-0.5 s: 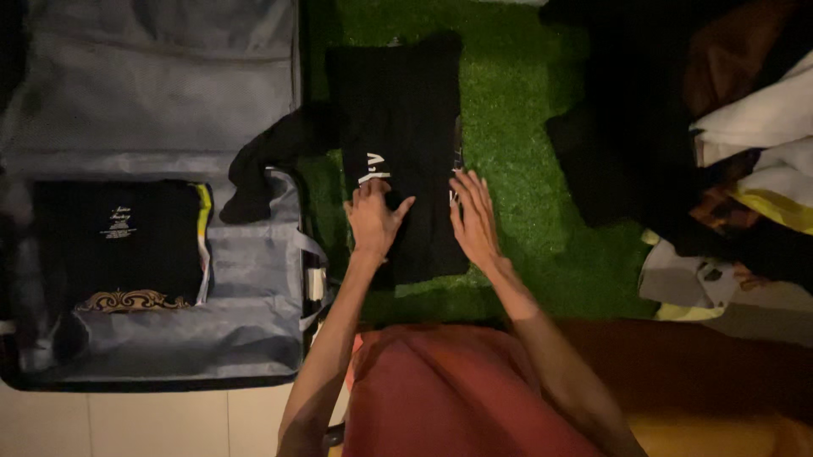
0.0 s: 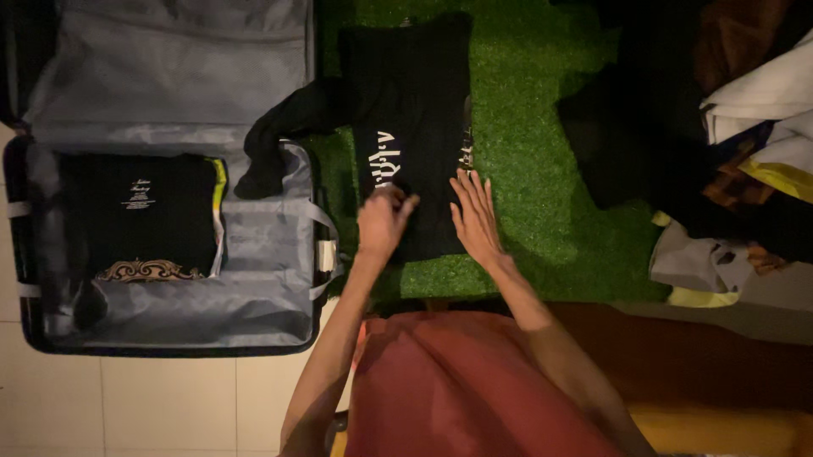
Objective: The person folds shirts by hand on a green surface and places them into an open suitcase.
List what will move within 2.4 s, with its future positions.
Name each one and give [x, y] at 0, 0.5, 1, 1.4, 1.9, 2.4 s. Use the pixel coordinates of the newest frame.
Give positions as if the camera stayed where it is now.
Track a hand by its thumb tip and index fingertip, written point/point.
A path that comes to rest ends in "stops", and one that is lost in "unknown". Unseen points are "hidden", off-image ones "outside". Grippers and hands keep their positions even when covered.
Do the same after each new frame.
left hand: [414, 200]/[401, 199] [412, 220]/[396, 206] [406, 242]/[391, 220] [409, 176]/[392, 175] [404, 149]/[387, 151] [389, 134]/[385, 123]
right hand: [453, 204]/[453, 177] [449, 207]/[450, 180] [440, 221]/[451, 179] [431, 230]/[420, 201] [439, 211]/[432, 191] [443, 184]/[441, 165]

